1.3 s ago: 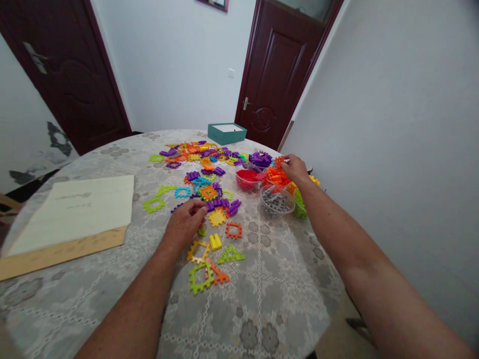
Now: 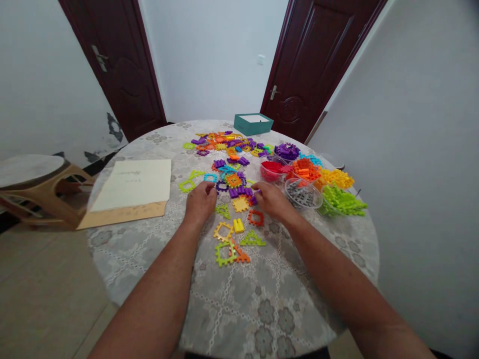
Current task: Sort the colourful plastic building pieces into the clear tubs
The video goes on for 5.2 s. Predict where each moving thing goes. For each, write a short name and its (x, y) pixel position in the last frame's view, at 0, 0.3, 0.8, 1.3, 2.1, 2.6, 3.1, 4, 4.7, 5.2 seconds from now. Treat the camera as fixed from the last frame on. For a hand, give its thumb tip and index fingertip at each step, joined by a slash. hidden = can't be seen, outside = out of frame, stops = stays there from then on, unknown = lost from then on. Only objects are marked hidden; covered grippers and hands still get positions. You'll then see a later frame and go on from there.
green square frame piece: (225, 253) (225, 253) (225, 253) (227, 253) (244, 205) (221, 194) (229, 198) (206, 185) (222, 192) (238, 201)
green triangle piece: (252, 239) (252, 239) (252, 239) (252, 239) (252, 239) (247, 237) (251, 207) (206, 186) (222, 193) (240, 202)
green triangle piece: (223, 210) (223, 210) (223, 210) (223, 210) (223, 210) (223, 210) (222, 210) (220, 210) (238, 196) (242, 200)
left hand: (214, 190)/(215, 186) (216, 190)/(219, 187) (224, 192)/(226, 191) (214, 186)/(215, 185) (243, 200)/(243, 198) (225, 189)/(222, 185) (233, 201)/(233, 188) (203, 182)/(199, 178) (221, 183)/(221, 184) (245, 209)/(247, 194)
right hand: (258, 194)/(251, 189) (258, 212)/(257, 208) (260, 216)/(262, 215) (236, 250)/(230, 238) (251, 209)/(245, 206) (251, 242)/(250, 230) (255, 210)/(250, 211) (227, 215)/(223, 209) (246, 202)/(245, 201) (248, 208)/(245, 197)

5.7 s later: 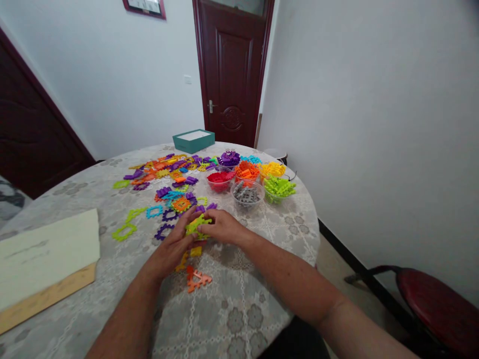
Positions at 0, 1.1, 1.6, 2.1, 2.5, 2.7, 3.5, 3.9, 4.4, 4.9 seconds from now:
yellow solid square piece: (194, 227) (194, 227) (194, 227) (200, 229) (200, 239) stops
purple square frame piece: (165, 231) (165, 231) (169, 232) (178, 240) (178, 241) (178, 242) stops
orange and green gear piece: (181, 204) (181, 204) (181, 204) (182, 210) (194, 211) (195, 210) (203, 207) stops
purple ribbed pieces: (197, 213) (197, 213) (194, 215) hidden hidden hidden (193, 227) stops
bunch of green pieces: hidden hidden hidden hidden (193, 217) (191, 221) (204, 223) (203, 224) (190, 221) (192, 221)
left hand: (201, 232)/(197, 209) (151, 220)/(149, 215) (170, 232)/(169, 227) (173, 231)/(175, 230) (185, 228)/(182, 217) (185, 225)/(181, 217) (171, 225)/(169, 216) (174, 224)/(171, 215) (181, 224)/(180, 213) (190, 225)/(192, 217)
right hand: (198, 228)/(198, 222) (285, 176)/(289, 178) (204, 222)/(196, 212) (181, 217)/(180, 207) (190, 211)/(193, 219) (188, 213)/(191, 222) (208, 207)/(204, 197) (211, 225)/(198, 221) (201, 219)/(197, 219) (197, 220)/(197, 219)

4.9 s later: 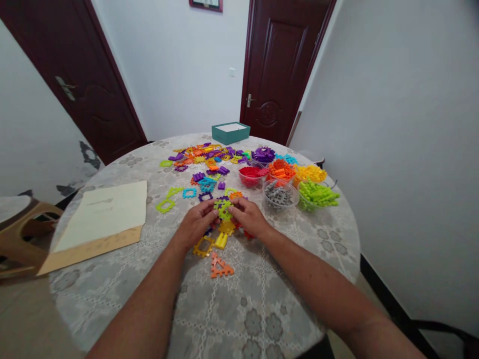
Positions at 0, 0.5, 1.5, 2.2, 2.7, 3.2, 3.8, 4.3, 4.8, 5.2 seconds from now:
orange square frame piece: (249, 233) (249, 233) (249, 233) (249, 233) (248, 234) (248, 234) (245, 226) (238, 224) (241, 227) (242, 228)
bunch of green pieces: (223, 208) (224, 209) (316, 188) hidden hidden hidden hidden hidden hidden hidden
left hand: (221, 212)/(222, 205) (226, 214)/(225, 208) (210, 206)/(210, 202) (175, 200)/(175, 194) (188, 209)/(192, 202) (183, 208)/(189, 201) (182, 207)/(189, 201) (189, 205)/(195, 201) (200, 209)/(206, 205) (231, 236)/(234, 229)
right hand: (228, 209)/(227, 207) (225, 212)/(227, 209) (326, 184)/(330, 181) (261, 219)/(255, 209) (240, 233)/(228, 222) (252, 228)/(247, 223) (249, 224)/(243, 222) (241, 222)/(242, 221) (244, 224)/(244, 224) (244, 225)/(246, 226)

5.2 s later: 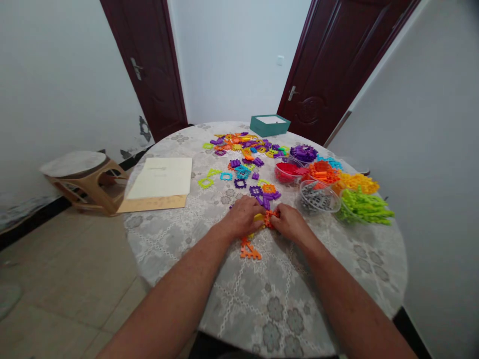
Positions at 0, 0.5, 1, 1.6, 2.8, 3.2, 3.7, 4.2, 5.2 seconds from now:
orange square frame piece: (270, 218) (269, 220) (269, 220) (272, 223) (273, 206) (271, 205) (299, 154) hidden hidden
orange toothed piece: (269, 220) (268, 221) (267, 221) (267, 224) (268, 207) (268, 207) (298, 156) hidden hidden
bunch of blue pieces: (242, 172) (242, 172) (242, 172) (242, 172) (242, 172) (242, 172) (242, 172) (242, 172) (244, 189)
left hand: (261, 223)/(265, 217) (251, 215)/(260, 213) (266, 222)/(268, 215) (272, 240)/(278, 216) (270, 211)/(271, 198) (235, 186)/(236, 185) (223, 184)/(224, 182) stops
right hand: (274, 217)/(275, 218) (273, 218)/(274, 218) (274, 218)/(273, 214) (277, 220)/(274, 215) (274, 208)/(272, 207) (273, 207)/(269, 201) (302, 156)/(301, 154) (268, 168)/(267, 163) (245, 194)/(243, 185)

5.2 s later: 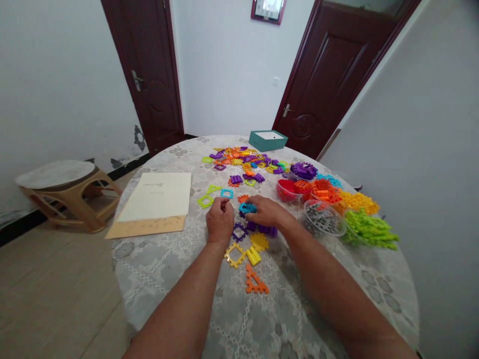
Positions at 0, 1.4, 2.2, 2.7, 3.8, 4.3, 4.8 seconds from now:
green toothed frame piece: hidden (237, 181) (229, 203) (222, 200) (230, 203) (236, 207) (239, 214)
orange toothed ring piece: hidden hidden hidden (225, 182) (235, 181) (262, 192) (263, 206)
left hand: (227, 204)/(230, 201) (230, 207)/(234, 203) (223, 195)/(221, 192) (222, 201)/(217, 196) (230, 202)/(228, 195) (235, 207)/(236, 198) (239, 206)/(239, 201)
right hand: (249, 213)/(246, 203) (237, 184)/(233, 178) (229, 205)/(226, 207) (228, 182)/(224, 172) (235, 183)/(235, 182) (264, 191)/(264, 195) (268, 203)/(268, 206)

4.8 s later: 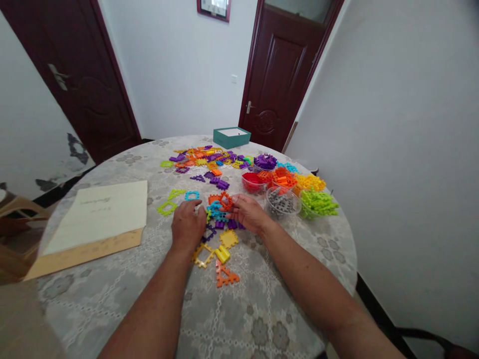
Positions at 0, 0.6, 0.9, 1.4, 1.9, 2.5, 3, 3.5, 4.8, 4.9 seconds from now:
bunch of blue pieces: (216, 211) (216, 211) (216, 211) (216, 211) (216, 211) (222, 211) (226, 211) (220, 212) stops
orange toothed ring piece: (226, 202) (193, 201) (193, 203) (194, 206) (214, 208) (225, 214) (265, 188) (266, 172) hidden hidden
orange solid square piece: (214, 199) (214, 199) (216, 200) (217, 195) (219, 207) (225, 214) (265, 190) (266, 173) hidden hidden
left hand: (204, 208)/(204, 202) (192, 201)/(189, 200) (192, 202)/(187, 202) (195, 204)/(192, 200) (214, 207)/(214, 203) (226, 215)/(226, 206) (229, 218)/(227, 207) (214, 206)/(212, 203) (209, 205)/(209, 204) (207, 205)/(207, 203)
right hand: (230, 198)/(232, 201) (231, 198)/(228, 197) (223, 196)/(221, 193) (226, 192)/(225, 192) (227, 202)/(229, 202) (227, 214)/(225, 209) (270, 190)/(268, 189) (272, 172)/(271, 171) unknown

